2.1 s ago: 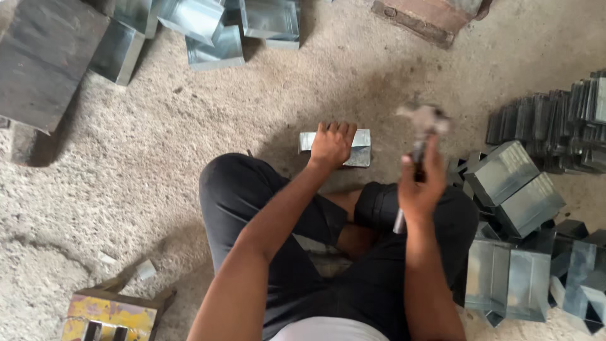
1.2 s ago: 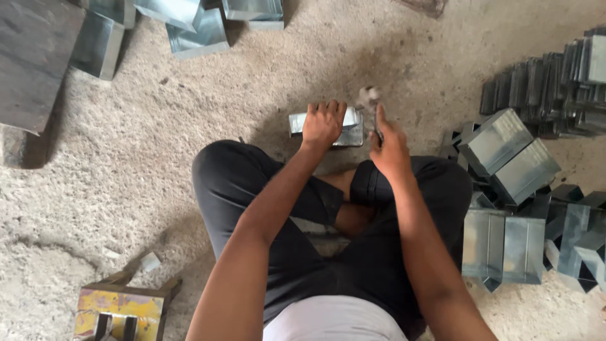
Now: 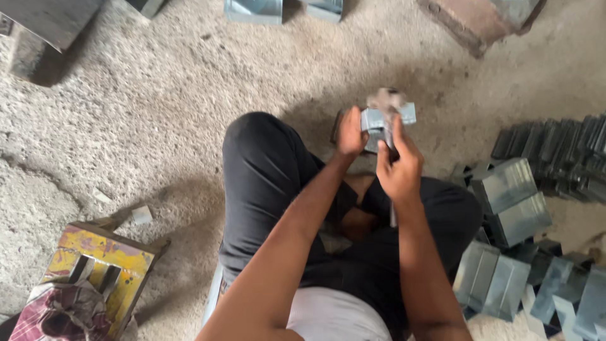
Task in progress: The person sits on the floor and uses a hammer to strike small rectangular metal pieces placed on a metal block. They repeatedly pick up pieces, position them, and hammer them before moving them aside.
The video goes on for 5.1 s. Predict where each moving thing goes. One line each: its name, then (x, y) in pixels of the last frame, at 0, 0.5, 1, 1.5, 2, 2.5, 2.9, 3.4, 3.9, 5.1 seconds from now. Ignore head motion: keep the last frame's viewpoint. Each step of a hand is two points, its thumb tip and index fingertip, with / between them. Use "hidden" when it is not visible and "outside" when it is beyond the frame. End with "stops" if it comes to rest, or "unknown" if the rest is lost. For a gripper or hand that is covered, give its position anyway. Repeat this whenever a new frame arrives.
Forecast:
ball-peen hammer: (389, 142) (400, 183) (398, 149) (410, 176) (405, 183) (446, 185) (402, 180) (402, 191) (407, 163) (437, 156)
rectangular sheet-metal box: (387, 117) (361, 136) (357, 132) (351, 123) (358, 129) (381, 121) (386, 128) (346, 137) (343, 148) (358, 135)
left hand: (365, 136)/(360, 120) (342, 128)/(345, 108) (336, 122)/(351, 97) (368, 137)/(370, 121) (375, 122)/(368, 121) (353, 119)/(354, 132) (361, 112)/(358, 123) (364, 130)/(381, 114) (354, 139)/(368, 122) (376, 130)/(374, 126)
right hand: (384, 142)/(401, 119) (396, 170)/(407, 157) (390, 152)/(404, 131) (406, 164)/(424, 149) (395, 176)/(414, 160) (436, 192)/(467, 173) (394, 182)/(409, 164) (398, 184)/(411, 170) (402, 167)/(418, 148) (432, 152)/(450, 134)

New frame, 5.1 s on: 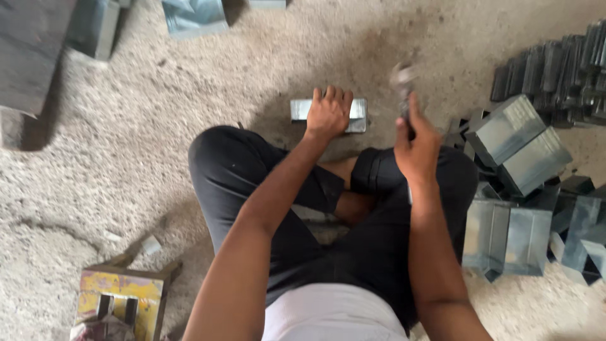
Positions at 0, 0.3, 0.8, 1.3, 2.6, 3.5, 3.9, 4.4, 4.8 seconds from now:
ball-peen hammer: (406, 116) (383, 118) (370, 142) (313, 140) (382, 139) (384, 162) (358, 157) (356, 164) (371, 147)
rectangular sheet-metal box: (328, 110) (328, 107) (368, 91) (375, 83) (334, 115) (331, 109) (367, 92) (370, 88) (326, 111)
left hand: (345, 99)/(343, 95) (346, 98)/(344, 95) (342, 105)/(329, 81) (344, 110)/(337, 95) (355, 109)/(339, 88) (350, 94)/(336, 94) (329, 91)/(329, 98) (333, 91)/(331, 91) (328, 100)/(318, 86)
right hand: (400, 113)/(414, 87) (382, 123)/(392, 96) (385, 142)/(409, 109) (345, 127)/(354, 96) (379, 133)/(390, 114) (375, 142)/(391, 119) (380, 155)/(403, 127) (367, 164)/(375, 142) (366, 139)/(371, 120)

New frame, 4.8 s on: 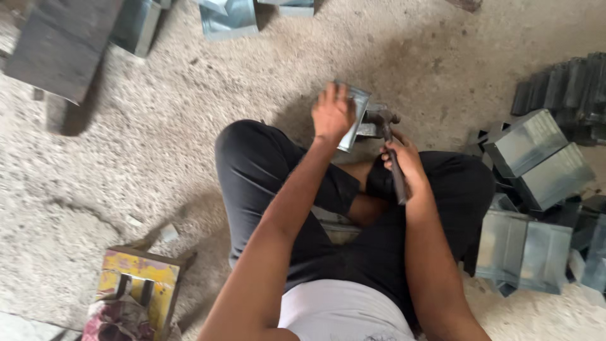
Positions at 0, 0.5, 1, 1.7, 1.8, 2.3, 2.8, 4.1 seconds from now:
ball-peen hammer: (391, 152) (396, 177) (396, 177) (396, 177) (396, 177) (403, 152) (423, 121) (482, 119)
rectangular sheet-metal box: (347, 117) (273, 10) outside outside outside outside hidden hidden
rectangular sheet-metal box: (501, 245) (501, 245) (503, 242) (407, 145) (359, 127) (349, 117) (354, 126) (362, 106)
left hand: (350, 106)/(342, 92) (279, 68)/(267, 55) (274, 65)/(279, 56) (361, 101)/(383, 116) (350, 109)/(354, 103) (332, 105)/(343, 86) (353, 106)/(370, 100) (368, 105)/(374, 90)
right hand: (385, 146)/(391, 128) (433, 164)/(439, 155) (517, 224)/(521, 233) (429, 180)/(426, 170) (407, 153)/(413, 134) (393, 144)/(403, 134) (417, 132)/(429, 104) (465, 131)/(503, 107)

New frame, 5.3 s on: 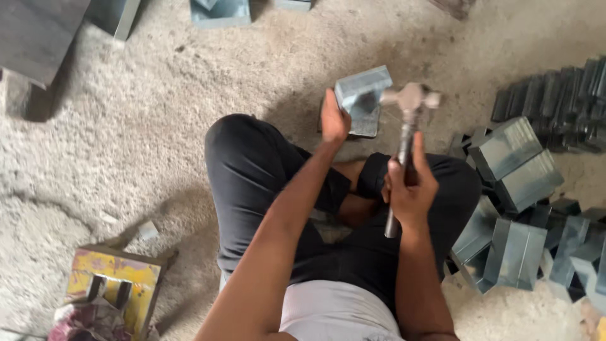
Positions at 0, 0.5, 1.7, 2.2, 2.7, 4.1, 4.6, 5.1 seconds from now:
ball-peen hammer: (404, 147) (309, 157) (423, 130) (419, 130) (402, 159) (299, 140) (285, 154) (385, 134)
rectangular sheet-metal box: (363, 90) (364, 106) (342, 113) (340, 109) (331, 115) (367, 106) (370, 106) (343, 114)
left hand: (341, 112)/(339, 97) (345, 124)/(342, 108) (344, 111)/(349, 99) (341, 110)/(349, 94) (353, 145)/(344, 131) (341, 105)/(343, 114) (341, 105)/(342, 116) (367, 97)/(352, 104)
right hand: (395, 169)/(418, 141) (369, 159)/(382, 132) (394, 143)/(410, 116) (396, 146)/(412, 123) (373, 157)/(384, 136) (362, 164)/(370, 144) (369, 157)/(378, 139) (406, 155)/(424, 141)

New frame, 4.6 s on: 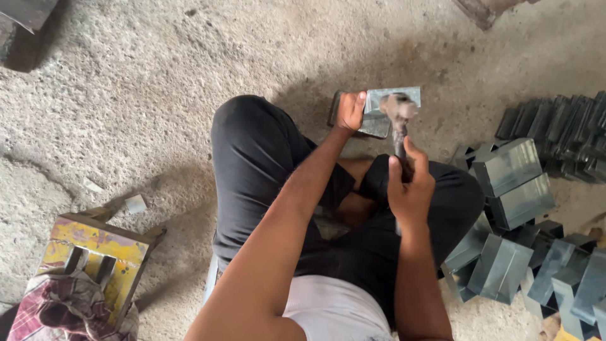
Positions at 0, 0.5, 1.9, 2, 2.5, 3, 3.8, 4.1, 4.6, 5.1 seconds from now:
ball-peen hammer: (401, 152) (444, 146) (397, 145) (405, 148) (476, 147) (437, 133) (431, 141) (425, 142) (377, 129) (397, 147)
rectangular sheet-metal box: (392, 99) (363, 103) (340, 117) (341, 120) (359, 101) (359, 98) (364, 98) (389, 98) (374, 102) (357, 101)
left hand: (364, 94)/(361, 105) (392, 89)/(373, 94) (355, 100)/(374, 95) (354, 99)/(372, 95) (373, 100)/(379, 90) (373, 98)/(376, 92) (377, 99)/(382, 89) (362, 107)/(367, 85) (352, 111)/(350, 89) (341, 97)/(342, 67)
right hand: (396, 154)/(409, 136) (432, 156)/(452, 144) (389, 154)/(402, 142) (398, 150)/(411, 143) (463, 158)/(483, 151) (429, 141)/(442, 130) (423, 143)/(439, 128) (409, 154)/(431, 133) (375, 134)/(389, 114) (390, 146)/(405, 136)

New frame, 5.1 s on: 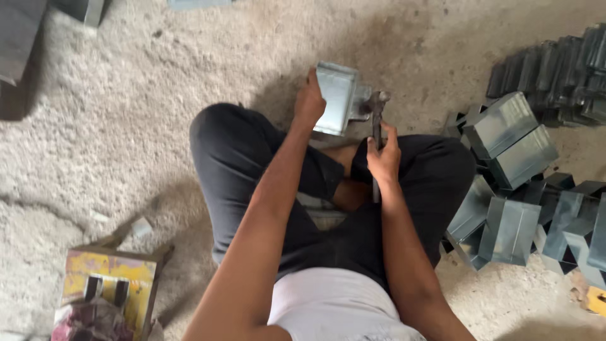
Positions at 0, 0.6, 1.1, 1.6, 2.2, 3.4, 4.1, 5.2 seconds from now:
ball-peen hammer: (377, 137) (377, 127) (400, 139) (391, 164) (357, 141) (359, 147) stops
rectangular sheet-metal box: (333, 99) (332, 105) (336, 98) (339, 103) (356, 93) (308, 112) hidden hidden
rectangular sheet-metal box: (510, 231) (510, 231) (510, 231) (510, 231) (510, 231) (510, 231) (510, 231) (472, 194)
left hand: (317, 97)/(312, 68) (310, 97)/(316, 66) (344, 103)/(341, 98) (350, 91)/(340, 99) (326, 94)/(329, 106) (295, 105)/(277, 90) (251, 77)/(246, 65) (293, 161)/(295, 155)
right hand: (370, 138)/(383, 124) (371, 133)/(382, 119) (392, 142)/(406, 128) (381, 166)/(396, 151) (355, 157)/(362, 137) (354, 140)/(365, 134) (398, 152)/(397, 144) (455, 190)/(471, 176)

